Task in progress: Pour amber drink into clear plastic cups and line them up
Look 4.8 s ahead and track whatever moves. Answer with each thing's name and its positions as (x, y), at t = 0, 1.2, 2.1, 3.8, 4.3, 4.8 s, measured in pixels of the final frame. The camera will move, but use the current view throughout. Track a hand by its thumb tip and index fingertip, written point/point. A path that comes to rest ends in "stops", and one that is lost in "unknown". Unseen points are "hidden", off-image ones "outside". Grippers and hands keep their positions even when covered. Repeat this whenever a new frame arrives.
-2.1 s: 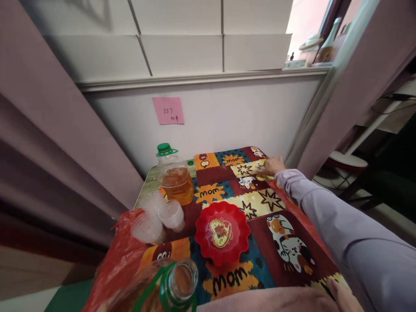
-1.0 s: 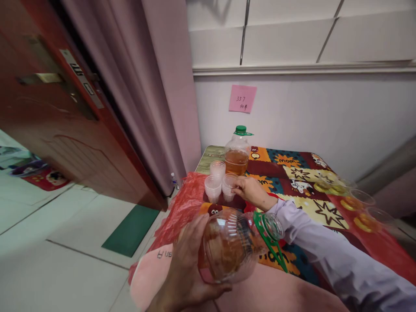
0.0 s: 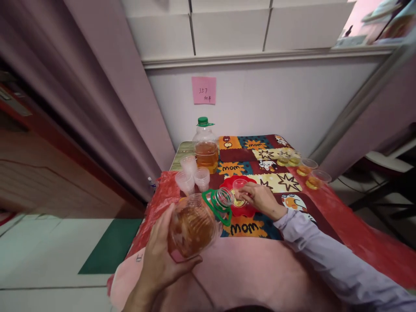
open drink bottle with green handle and pink label: (196, 224) (201, 214) (204, 221) (202, 223) (195, 221) (196, 221)
left hand: (199, 252)/(170, 207) (201, 240)/(178, 199) (210, 244)/(179, 204) unknown
right hand: (239, 194)/(238, 193) (326, 254)/(335, 242) (213, 223)/(205, 193) (236, 196)/(219, 186) (230, 197)/(218, 184) (231, 192)/(220, 185)

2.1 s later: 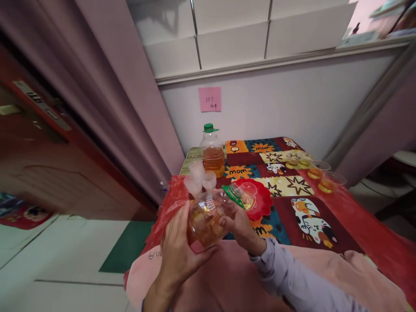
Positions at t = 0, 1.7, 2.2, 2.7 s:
right hand: (217, 220)/(211, 193) (239, 196)/(224, 187) (235, 198)/(223, 186) (236, 193)/(226, 187)

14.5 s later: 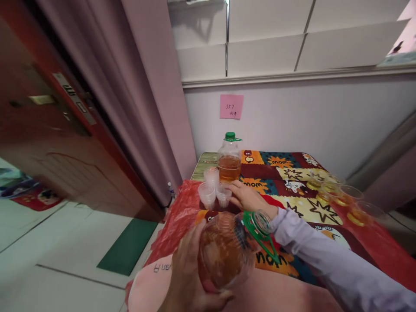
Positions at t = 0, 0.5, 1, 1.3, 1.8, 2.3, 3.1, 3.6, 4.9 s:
open drink bottle with green handle and pink label: (228, 250) (234, 252) (231, 247) (221, 237) (220, 235) (221, 237) (220, 240) (218, 239) (235, 245)
clear plastic cup: (224, 195) (224, 195) (253, 176) (266, 211) stops
left hand: (220, 288)/(199, 226) (229, 292)/(207, 225) (230, 283)/(205, 223) (224, 271)/(200, 213) (222, 266)/(198, 212) (222, 263)/(198, 212) (223, 270)/(196, 217) (222, 268)/(195, 215) (235, 274)/(206, 218)
right hand: (230, 198)/(223, 192) (227, 197)/(223, 198) (258, 186)/(255, 188) (269, 214)/(269, 220) (316, 211)/(305, 207) (322, 226)/(303, 223) (319, 227)/(300, 224) (318, 225)/(299, 222) (267, 264)/(247, 216)

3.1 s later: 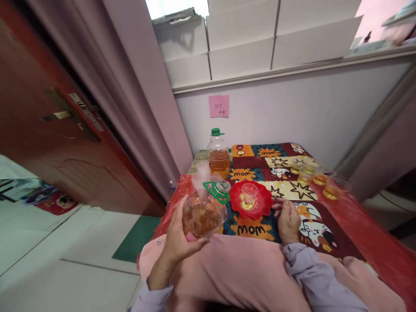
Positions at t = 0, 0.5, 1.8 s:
open drink bottle with green handle and pink label: (204, 213) (203, 213) (213, 214)
left hand: (206, 234)/(185, 197) (205, 232)/(184, 196) (217, 237)/(192, 197)
right hand: (286, 200)/(277, 201) (286, 198)/(276, 200) (228, 218)/(224, 193)

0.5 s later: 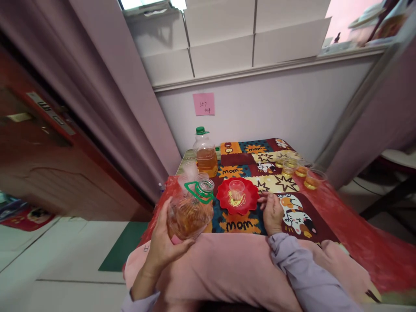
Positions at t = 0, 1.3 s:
open drink bottle with green handle and pink label: (190, 214) (200, 214)
left hand: (192, 234)/(169, 198) (205, 237)/(178, 200)
right hand: (271, 192)/(262, 195) (213, 217)/(210, 192)

